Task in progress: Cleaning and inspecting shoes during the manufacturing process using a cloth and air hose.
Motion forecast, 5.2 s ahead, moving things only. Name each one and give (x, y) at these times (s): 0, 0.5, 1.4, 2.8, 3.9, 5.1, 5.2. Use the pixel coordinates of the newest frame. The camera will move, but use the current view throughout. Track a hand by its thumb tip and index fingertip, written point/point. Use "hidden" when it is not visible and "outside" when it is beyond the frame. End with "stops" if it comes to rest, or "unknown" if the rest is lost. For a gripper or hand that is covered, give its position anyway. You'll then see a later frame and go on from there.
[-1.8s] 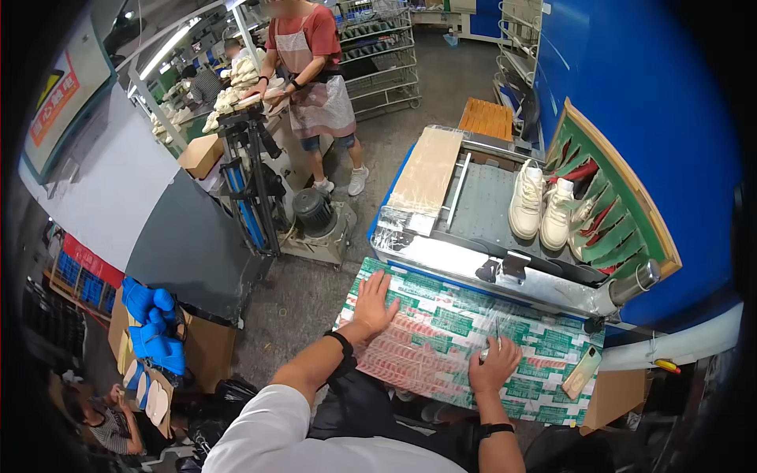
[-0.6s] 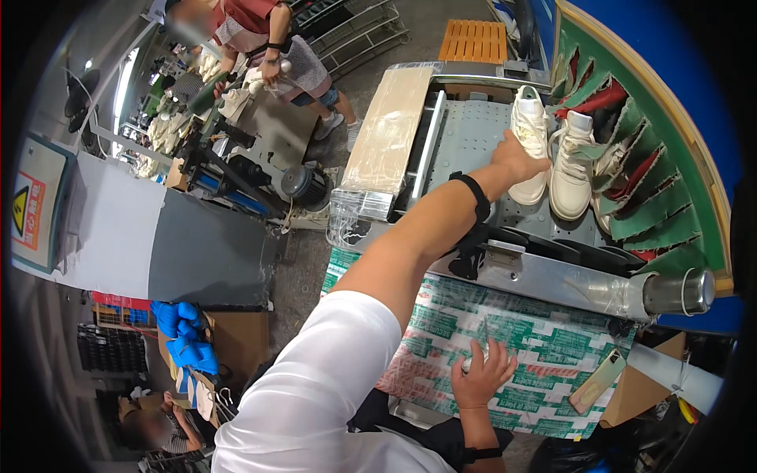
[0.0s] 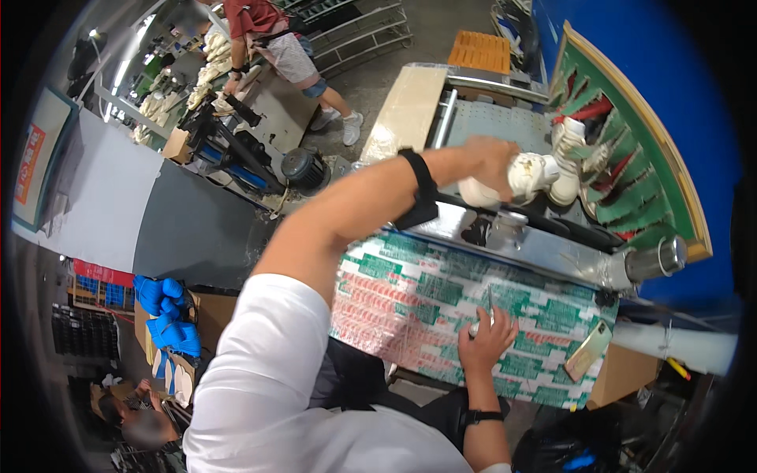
white sneaker: (511, 179) (389, 272) (396, 322) (398, 322) stops
metal hook tool with white handle: (477, 326) (475, 318) (391, 360) (400, 388) (389, 397) (370, 377) (380, 384)
left hand: (507, 201)/(515, 158) (387, 300)/(380, 250) (407, 302)/(408, 286) (412, 301)/(401, 274) (417, 303)/(403, 275) (418, 302)/(407, 270) (414, 300)/(406, 268)
right hand: (471, 326)/(480, 312) (467, 316)/(481, 302) (383, 360)/(399, 325) (391, 386)/(413, 351) (373, 395)/(393, 363) (364, 379)/(385, 347) (370, 384)/(389, 352)

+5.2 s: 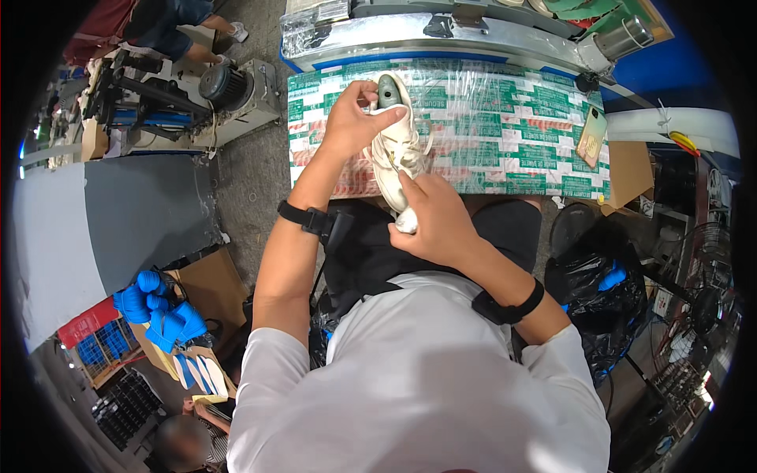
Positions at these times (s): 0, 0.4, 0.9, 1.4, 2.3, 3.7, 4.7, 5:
white sneaker: (396, 144) (362, 142) (333, 111) outside hidden hidden hidden hidden
white sneaker: outside outside outside outside outside (394, 150) (392, 153) (391, 157)
metal hook tool with white handle: (407, 218) (425, 180) (477, 150) (475, 159) (472, 157) (371, 235) (422, 196) (430, 221)
left hand: (401, 113)/(378, 89) (328, 119)/(326, 110) (331, 105)/(312, 89) outside outside (384, 124)/(374, 107) (385, 128)/(367, 126) (383, 126)/(361, 130)
right hand: (395, 224)/(401, 173) (408, 189)/(427, 145) (463, 154)/(478, 125) (465, 158)/(476, 132) (463, 157)/(475, 137) (359, 252)/(347, 209) (408, 203)/(414, 150) (420, 229)/(421, 175)

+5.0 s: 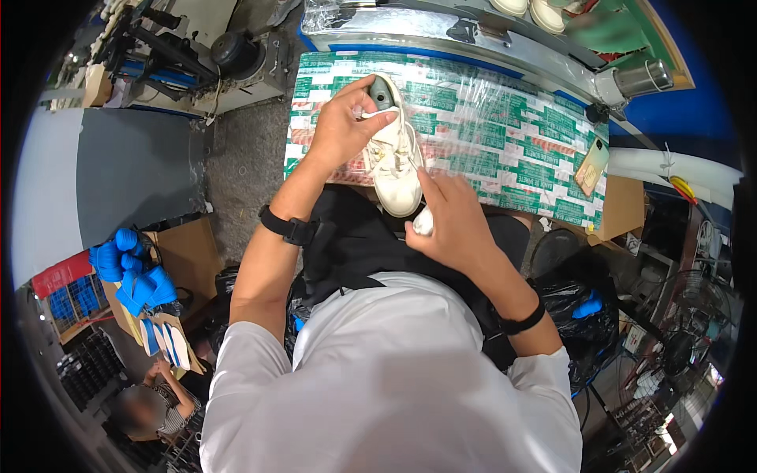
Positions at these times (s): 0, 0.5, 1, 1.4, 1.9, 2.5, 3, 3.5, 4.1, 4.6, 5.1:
white sneaker: (394, 148) (394, 135) (392, 139) (392, 145) (391, 147) (343, 147) outside outside stops
white sneaker: (509, 6) (509, 6) (509, 6) (509, 6) (509, 6) (509, 6) (509, 6) outside outside (407, 15) (405, 138)
metal hook tool with white handle: (422, 219) (385, 203) (385, 208) (387, 225) (405, 228) (416, 193) (474, 166) (469, 164) (461, 162) (465, 154) (481, 148)
left hand: (392, 116)/(369, 116) (402, 118)/(375, 116) (400, 117)/(372, 117) (399, 120)/(371, 119) (391, 119)/(369, 120) (340, 134)/(327, 125) outside outside outside (397, 14)/(393, 12) (381, 153)/(376, 148)
right hand: (411, 225)/(421, 171) (377, 205)/(388, 153) (373, 212)/(381, 159) (381, 228)/(384, 172) (389, 235)/(398, 178) (403, 198)/(412, 154) (467, 164)/(481, 140) (461, 162)/(474, 139) (452, 163)/(472, 140) (458, 153)/(472, 140) (471, 145)/(487, 128)

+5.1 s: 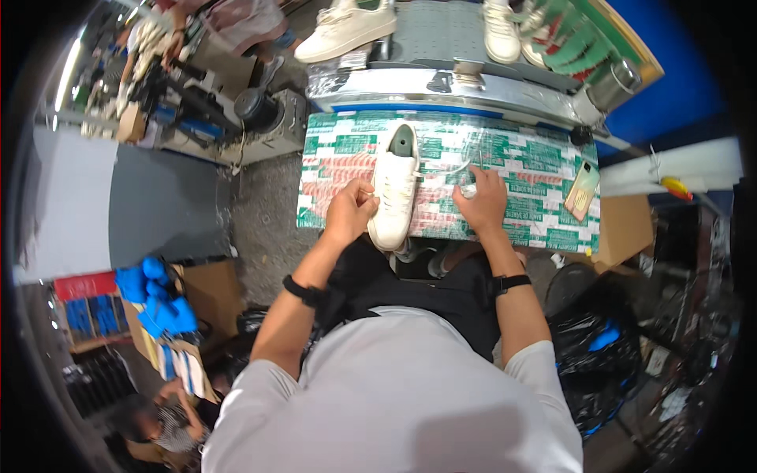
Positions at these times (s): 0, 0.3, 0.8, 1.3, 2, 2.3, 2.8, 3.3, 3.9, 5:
white sneaker: (395, 187) (384, 189) (383, 185) (390, 184) (386, 193) (389, 190) (388, 187) (387, 192) (386, 190) (313, 63)
metal hook tool with white handle: (467, 188) (440, 226) (384, 226) (354, 256) (429, 286) (413, 234) (384, 231) (401, 256) (389, 249) (470, 211)
left hand: (376, 202)/(372, 198) (334, 165)/(336, 161) (359, 136)/(359, 120) (390, 163)/(388, 147) (393, 167)/(378, 158) (393, 164)/(379, 154) (397, 168)/(383, 154) (398, 169)/(383, 156) (395, 170)/(383, 159) (317, 70)/(308, 47)
right hand: (458, 187)/(471, 169) (423, 229)/(447, 194) (378, 229)/(384, 181) (339, 269)/(339, 230) (415, 296)/(424, 244) (405, 239)/(412, 192) (378, 232)/(387, 185) (384, 261)/(393, 215) (377, 256)/(388, 210) (463, 209)/(477, 184)

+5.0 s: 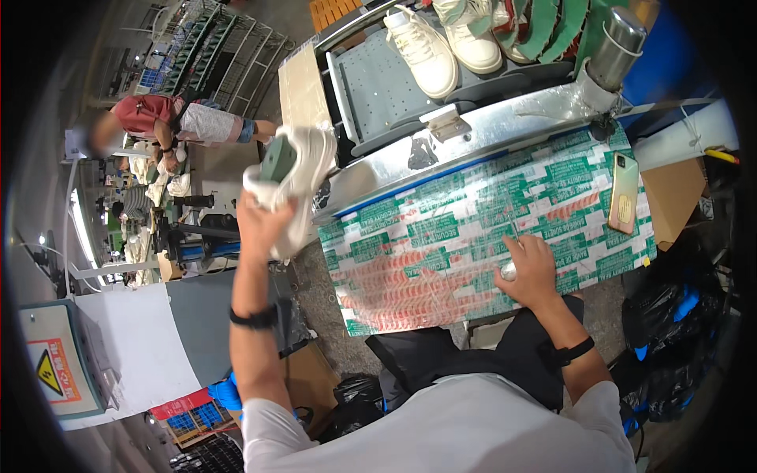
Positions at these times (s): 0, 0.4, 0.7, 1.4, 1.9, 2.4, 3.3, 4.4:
white sneaker: (290, 183) (301, 125) (295, 128) stops
white sneaker: (421, 52) (421, 52) (420, 51) (398, 119) (418, 298) (402, 319) (407, 309) (407, 314)
metal hook tool with white handle: (509, 270) (500, 271) (498, 274) (500, 266) (505, 258) (428, 349) (427, 347) (486, 367)
left hand: (294, 198)/(274, 174) (291, 124)/(272, 107) (423, 49)/(398, 63) (378, 115)/(390, 118) (433, 309)/(393, 282) (396, 282)/(393, 271) (405, 282)/(396, 276) (399, 285)/(392, 284)
right hand: (501, 269)/(507, 238) (494, 270)/(500, 243) (491, 275)/(497, 250) (494, 265)/(499, 244) (498, 258)/(503, 237) (423, 352)/(410, 311) (416, 353)/(410, 310) (472, 364)/(469, 324)

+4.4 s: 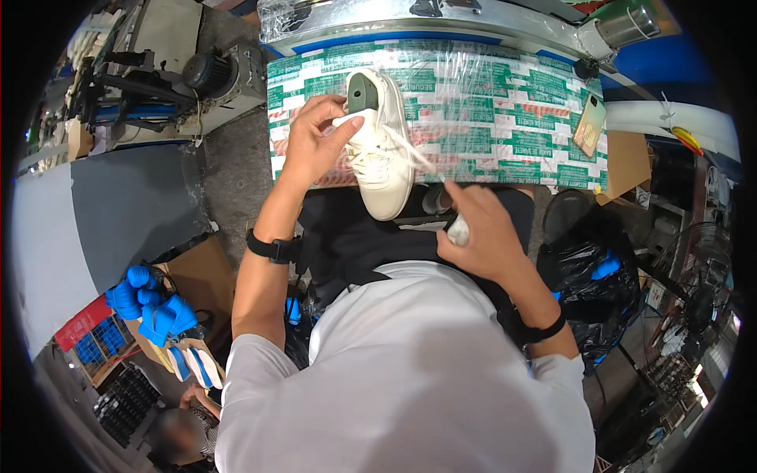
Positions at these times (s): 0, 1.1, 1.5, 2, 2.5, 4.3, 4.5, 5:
white sneaker: (380, 144) (383, 135) (371, 140) (329, 130) outside hidden hidden hidden
white sneaker: outside outside outside outside outside (366, 130) (390, 126) (402, 128)
metal hook tool with white handle: (458, 231) (372, 213) (436, 177) (438, 150) (469, 139) (474, 128) (480, 123) (470, 152)
left hand: (364, 122)/(355, 121) (386, 125)/(367, 117) (342, 128)/(333, 120) (332, 119)/(307, 105) outside (394, 158)/(356, 130) (381, 145)/(361, 121) (401, 126)/(392, 122)
right hand: (438, 228)/(447, 173) (363, 217)/(373, 164) (413, 188)/(427, 144) (429, 155)/(437, 114) (462, 136)/(472, 114) (465, 130)/(476, 109) (468, 121)/(479, 99) (452, 154)/(466, 128)

